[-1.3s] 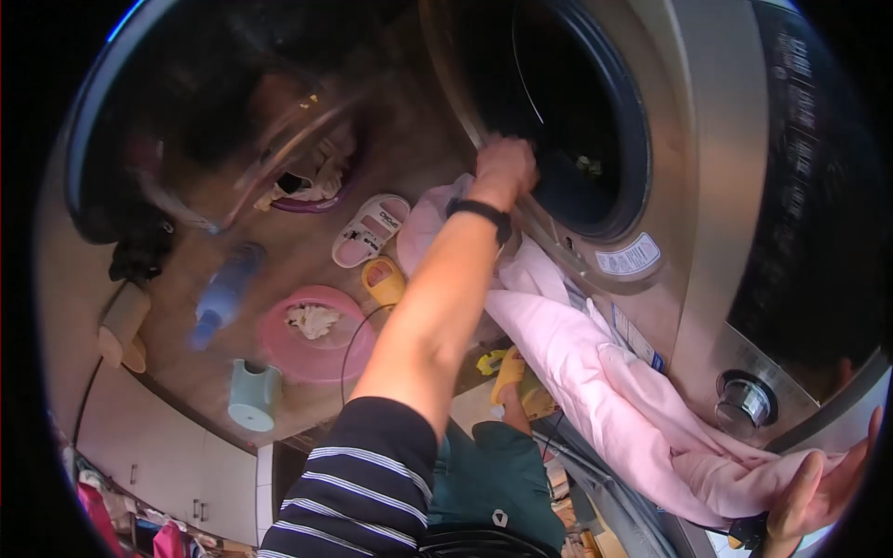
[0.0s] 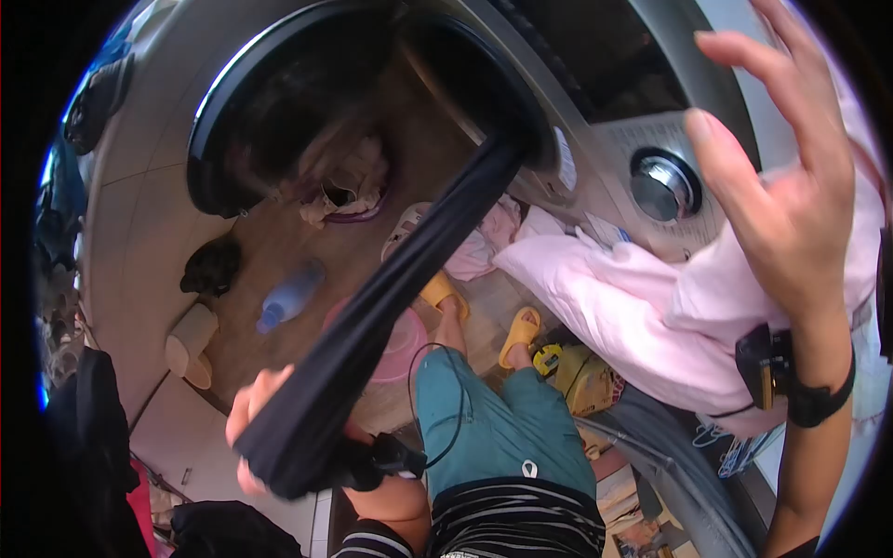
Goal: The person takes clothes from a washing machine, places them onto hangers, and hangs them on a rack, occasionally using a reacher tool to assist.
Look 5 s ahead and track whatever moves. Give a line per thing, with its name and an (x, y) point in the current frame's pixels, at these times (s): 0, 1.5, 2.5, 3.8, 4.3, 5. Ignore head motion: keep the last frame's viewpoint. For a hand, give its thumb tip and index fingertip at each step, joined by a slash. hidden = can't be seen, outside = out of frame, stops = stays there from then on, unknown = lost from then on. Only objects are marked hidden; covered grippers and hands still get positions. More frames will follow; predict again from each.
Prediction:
black top: (377, 314) (492, 121) (237, 525) outside outside outside
pale green hanger: hidden hidden hidden (787, 436) (769, 495) outside
left hand: (254, 456)/(245, 411) (476, 122)/(464, 113) (108, 354)/(112, 247) outside/(617, 534) outside unknown
right hand: (718, 117)/(713, 31) (680, 130)/(681, 54) (609, 437)/(763, 403) (786, 447)/(785, 443) (772, 498)/(768, 495) outside

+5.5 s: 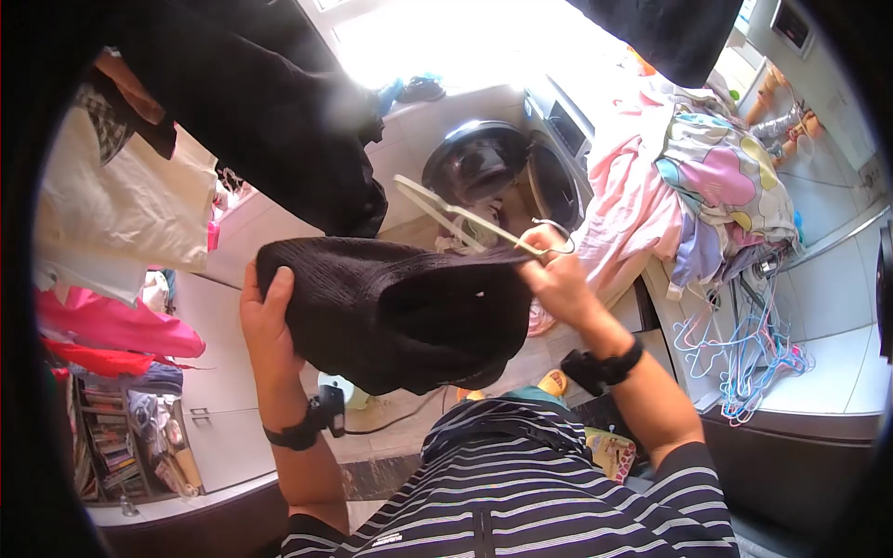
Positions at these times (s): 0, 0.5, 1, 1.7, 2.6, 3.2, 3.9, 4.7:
black top: (398, 314) (470, 331) (492, 304) (523, 308) (488, 346) (465, 353) (467, 367) (497, 370)
pale green hanger: (481, 227) (361, 202) (513, 195) (455, 198) (513, 215) (510, 215) (507, 229) (495, 242)
left hand: (283, 267)/(286, 250) (432, 303)/(420, 271) (392, 319)/(397, 309) (526, 347)/(520, 333) (428, 307)/(462, 300) (425, 335)/(446, 340) (433, 355)/(446, 361) (490, 361)/(508, 339)
right hand: (517, 260)/(517, 254) (413, 244)/(405, 227) (556, 222)/(557, 211) (502, 234)/(510, 228) (557, 287)/(539, 267) (504, 336)/(505, 301) (502, 348)/(504, 319) (491, 308)/(486, 310)

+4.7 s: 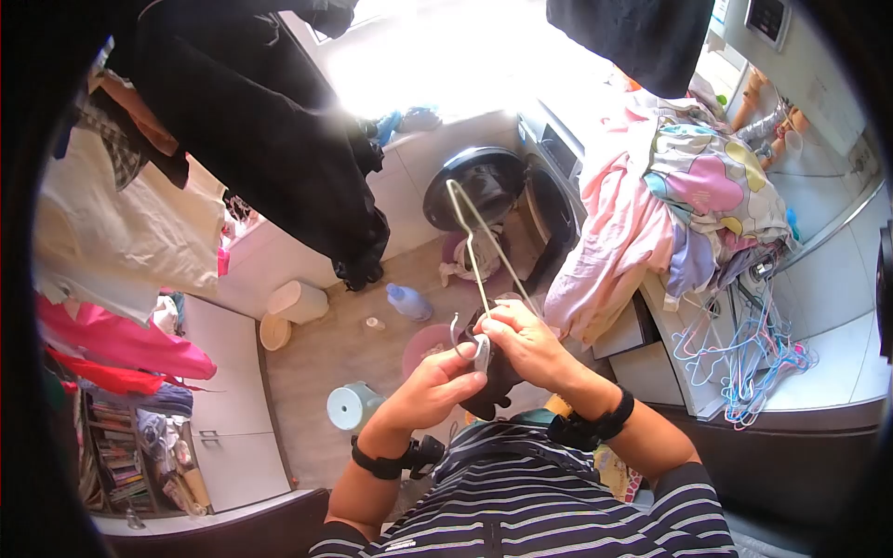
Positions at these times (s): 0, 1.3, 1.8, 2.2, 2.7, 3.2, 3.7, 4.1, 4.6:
black top: (491, 384) (493, 344) (494, 305) (489, 336) (481, 344) (458, 360) (415, 372) (400, 384) (458, 350)
pale green hanger: (486, 265) (525, 255) (616, 275) (609, 268) (564, 274) (497, 253) (418, 268) (383, 281) (434, 320)
left hand: (483, 375)/(499, 354) (472, 337)/(465, 321) (422, 338)/(428, 329) (476, 380)/(487, 371) (460, 355)/(462, 329) (434, 330)/(431, 323) (371, 365)/(372, 331) (349, 389)/(353, 346) (391, 393)/(383, 382)
right hand: (484, 326)/(480, 328) (510, 280)/(497, 300) (591, 217)/(576, 217) (568, 213)/(555, 213) (524, 248)/(513, 261) (448, 293)/(444, 271) (441, 349)/(435, 340) (426, 343)/(420, 327) (491, 266)/(490, 249)

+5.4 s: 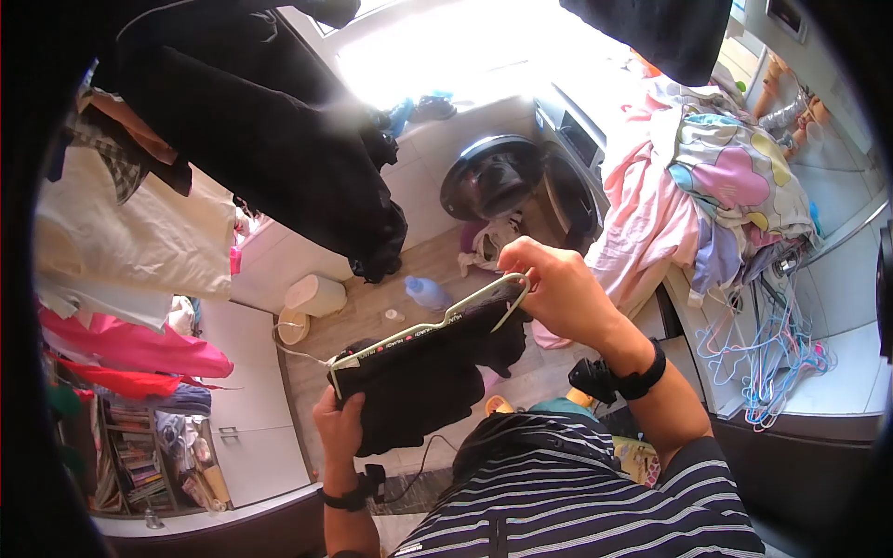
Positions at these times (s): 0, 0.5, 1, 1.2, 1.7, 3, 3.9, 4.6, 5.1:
black top: (426, 379) (445, 377) (502, 376) (521, 370) (570, 353) (487, 322) (509, 294) (516, 274) (559, 211)
pale green hanger: (419, 332) (426, 326) (496, 378) (549, 409) (564, 415) (444, 318) (517, 252) (571, 179) (616, 80)
left hand: (360, 391)/(355, 385) (381, 394)/(383, 379) (449, 397)/(448, 362) (530, 397)/(532, 361) (551, 410)/(547, 349) (457, 303)/(443, 300) (419, 279)/(418, 260) (478, 213)/(468, 202) (626, 169)/(625, 143)
right hand: (519, 287)/(509, 264) (532, 278)/(511, 256) (506, 335)/(499, 331) (507, 360)/(507, 350) (572, 331)/(574, 317) (527, 394)/(506, 368) (623, 251)/(620, 242) (701, 228)/(697, 195) (678, 273)/(648, 226)

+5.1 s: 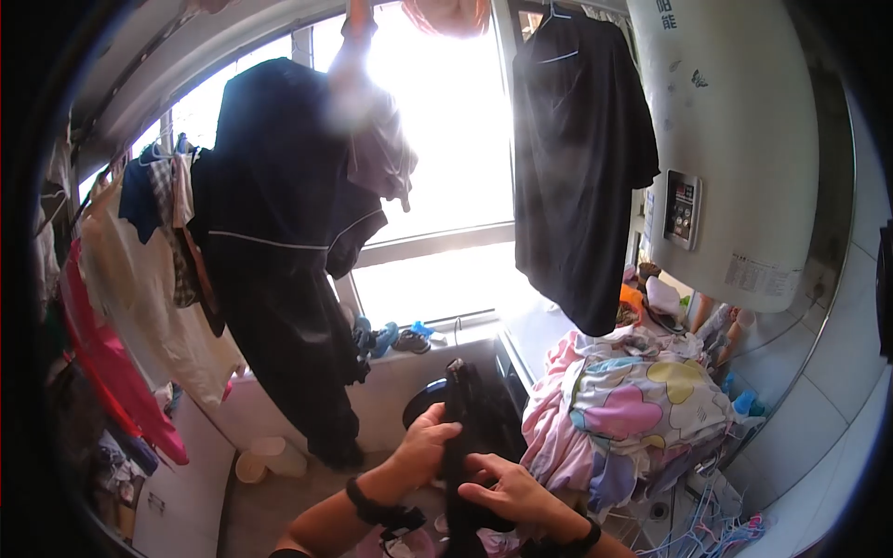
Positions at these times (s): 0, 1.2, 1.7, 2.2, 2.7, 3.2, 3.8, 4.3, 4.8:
black top: (477, 446) hidden hidden (558, 272) stops
light blue hanger: hidden hidden hidden hidden hidden hidden (662, 540) (667, 529) (657, 523)

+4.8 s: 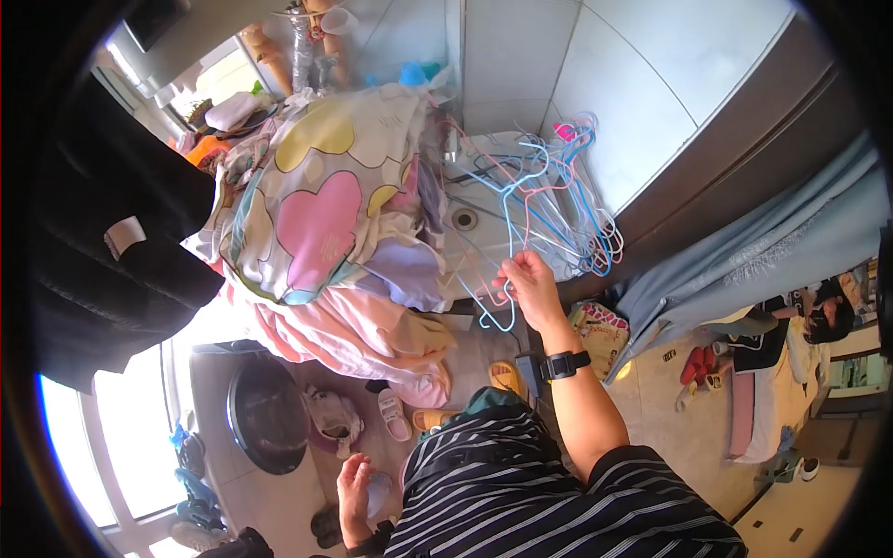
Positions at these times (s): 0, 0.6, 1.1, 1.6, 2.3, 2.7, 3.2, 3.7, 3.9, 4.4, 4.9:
light blue hanger: (500, 237) (487, 302) (398, 411) (294, 445) (306, 313) (336, 273) (334, 279) (336, 276) (338, 272) (321, 301) (300, 320)
dark navy trousers: hidden hidden hidden hidden (302, 372) (316, 349) (325, 337) (325, 336) (334, 334) (291, 370) (264, 403)
left hand: (365, 464)/(364, 456) (385, 448)/(372, 431) (371, 445)/(375, 429) (270, 459)/(271, 419) (320, 397)/(323, 394) (326, 339)/(324, 328) (324, 328)/(326, 322) (333, 330)/(327, 326) (335, 328)/(334, 326) (309, 369)/(313, 364) (296, 408)/(295, 401)
right hand: (506, 263)/(509, 266) (579, 383)/(586, 378) (486, 415)/(455, 399) (317, 428)/(321, 434) (274, 306)/(286, 311) (292, 269)/(303, 276) (297, 287)/(307, 280) (300, 282)/(308, 282) (300, 277)/(309, 276) (286, 291)/(295, 295) (276, 307)/(285, 314)

